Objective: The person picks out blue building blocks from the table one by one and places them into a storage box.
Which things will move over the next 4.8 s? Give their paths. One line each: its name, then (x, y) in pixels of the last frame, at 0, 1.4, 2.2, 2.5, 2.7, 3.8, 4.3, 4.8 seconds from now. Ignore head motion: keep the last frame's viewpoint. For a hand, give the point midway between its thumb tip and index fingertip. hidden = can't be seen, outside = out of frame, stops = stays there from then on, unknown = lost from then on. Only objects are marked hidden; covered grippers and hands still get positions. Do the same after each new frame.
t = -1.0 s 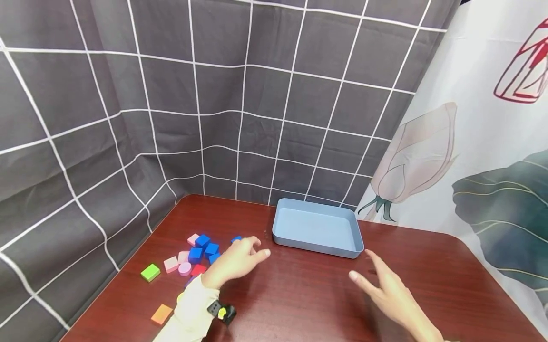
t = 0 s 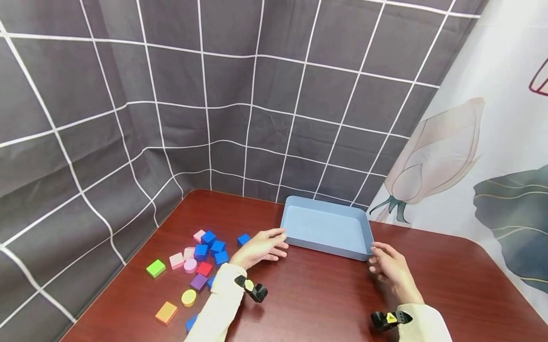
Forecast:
light blue storage tray: (327, 228) (314, 247) (311, 272) (309, 277) stops
blue cube block: (244, 240) (244, 240) (244, 240) (244, 240) (244, 240) (248, 242) (252, 237) (265, 236)
left hand: (289, 236) (270, 267) (259, 286) (260, 260) (245, 239) (250, 242) (254, 238) (267, 239)
right hand: (377, 249) (371, 261) (368, 284) (365, 283) (366, 284) stops

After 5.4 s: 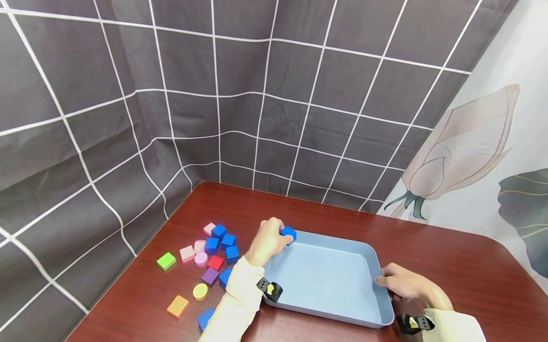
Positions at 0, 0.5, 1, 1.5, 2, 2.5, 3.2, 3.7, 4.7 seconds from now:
blue cube block: (289, 235) (289, 238) (286, 246) stops
left hand: (292, 238) (292, 240) (289, 249) (289, 252) (289, 252) (277, 228) (220, 229) (222, 235) (229, 235)
right hand: (386, 288) (386, 289) (385, 289) (386, 287) (385, 288) (388, 291) (380, 283) (377, 273) (377, 269)

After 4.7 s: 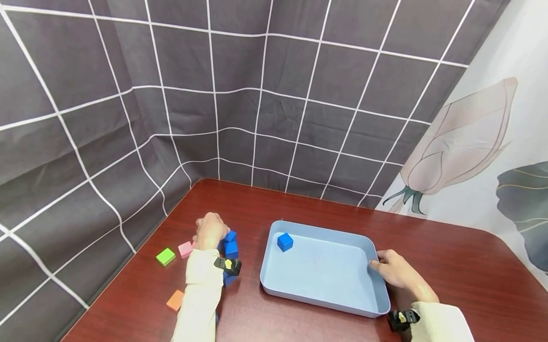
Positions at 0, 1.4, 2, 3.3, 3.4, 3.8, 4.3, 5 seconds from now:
blue cube block: hidden (279, 217) (301, 231) (304, 248) (305, 248) (304, 248) (300, 252) (300, 252)
left hand: (228, 231) (285, 215) (306, 231) (305, 248) (305, 250) (307, 246) (295, 227) (240, 234)

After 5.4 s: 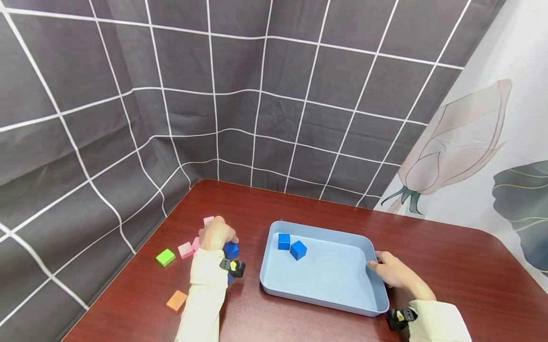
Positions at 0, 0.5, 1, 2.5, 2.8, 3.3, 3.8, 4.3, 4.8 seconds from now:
blue cube block: hidden hidden (259, 221) (308, 228) (311, 233) (312, 238) (311, 245) stops
left hand: (233, 236) (232, 229) (263, 222) (314, 229) (315, 237) (315, 243) (312, 248) (300, 229) (267, 242)

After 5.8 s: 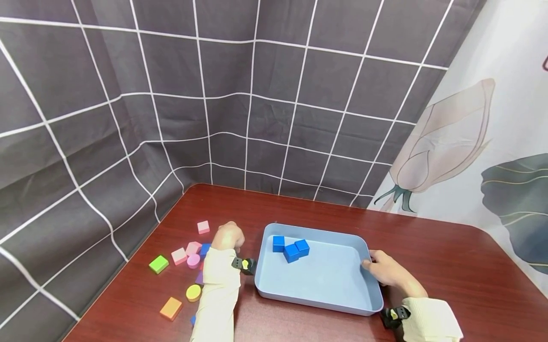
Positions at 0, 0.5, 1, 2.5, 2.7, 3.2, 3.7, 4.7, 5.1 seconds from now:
left hand: (239, 249) (256, 232) (296, 230) (326, 268) (325, 264) (255, 234) (227, 244) stops

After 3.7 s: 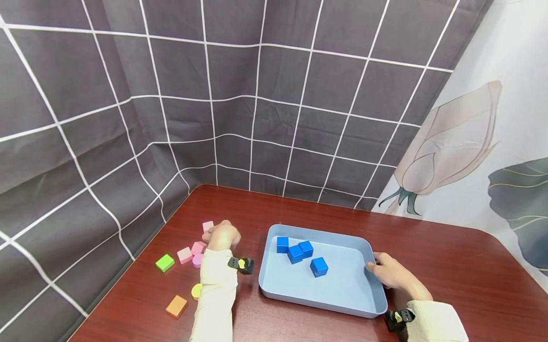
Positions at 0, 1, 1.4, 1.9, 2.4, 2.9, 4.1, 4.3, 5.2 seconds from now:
blue cube block: hidden hidden hidden hidden (295, 221) (327, 249) (355, 294) (354, 294) (347, 293)
left hand: (231, 244) (229, 240) (228, 245) (239, 234) (300, 218) (331, 251) (356, 297) (357, 299) (336, 261)

